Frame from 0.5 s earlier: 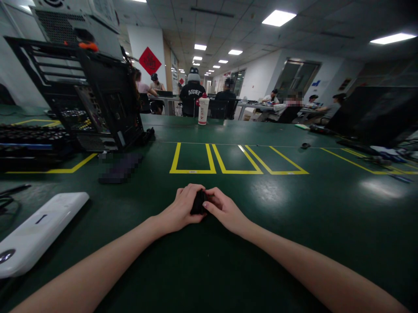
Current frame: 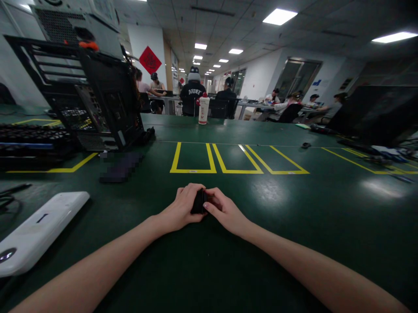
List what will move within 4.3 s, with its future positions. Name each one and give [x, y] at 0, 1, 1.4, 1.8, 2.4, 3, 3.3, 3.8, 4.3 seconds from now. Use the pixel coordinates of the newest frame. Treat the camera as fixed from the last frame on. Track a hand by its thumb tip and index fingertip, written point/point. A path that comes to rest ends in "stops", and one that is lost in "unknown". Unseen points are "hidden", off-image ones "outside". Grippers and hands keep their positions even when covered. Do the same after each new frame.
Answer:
right hand: [205, 207]/[201, 196] [205, 203]/[202, 193] [205, 205]/[203, 198] [204, 208]/[203, 198] [205, 209]/[204, 198] [206, 205]/[204, 198] [205, 207]/[202, 196] [211, 201]/[214, 189] [204, 204]/[203, 195]

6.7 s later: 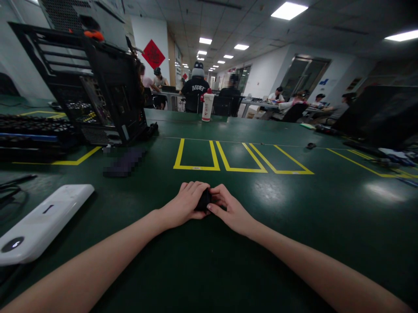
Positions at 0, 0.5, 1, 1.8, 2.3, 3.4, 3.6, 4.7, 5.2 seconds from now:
right hand: [209, 207]/[207, 198] [209, 197]/[207, 196] [210, 196]/[209, 194] [209, 198]/[207, 194] [209, 198]/[209, 195] [210, 202]/[209, 197] [209, 199]/[208, 193] stops

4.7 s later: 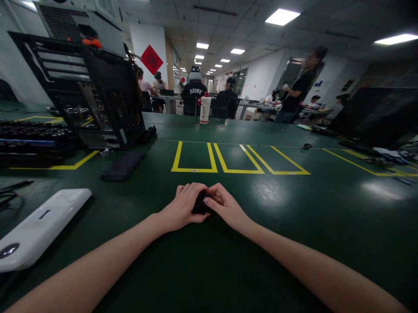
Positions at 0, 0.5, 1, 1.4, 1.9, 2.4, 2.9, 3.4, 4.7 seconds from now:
right hand: [206, 200]/[206, 196] [206, 200]/[206, 197] [206, 204]/[206, 198] [205, 210]/[207, 197] [206, 205]/[204, 197] [206, 201]/[205, 194] [206, 201]/[204, 193] [206, 201]/[205, 193] [206, 206]/[205, 196]

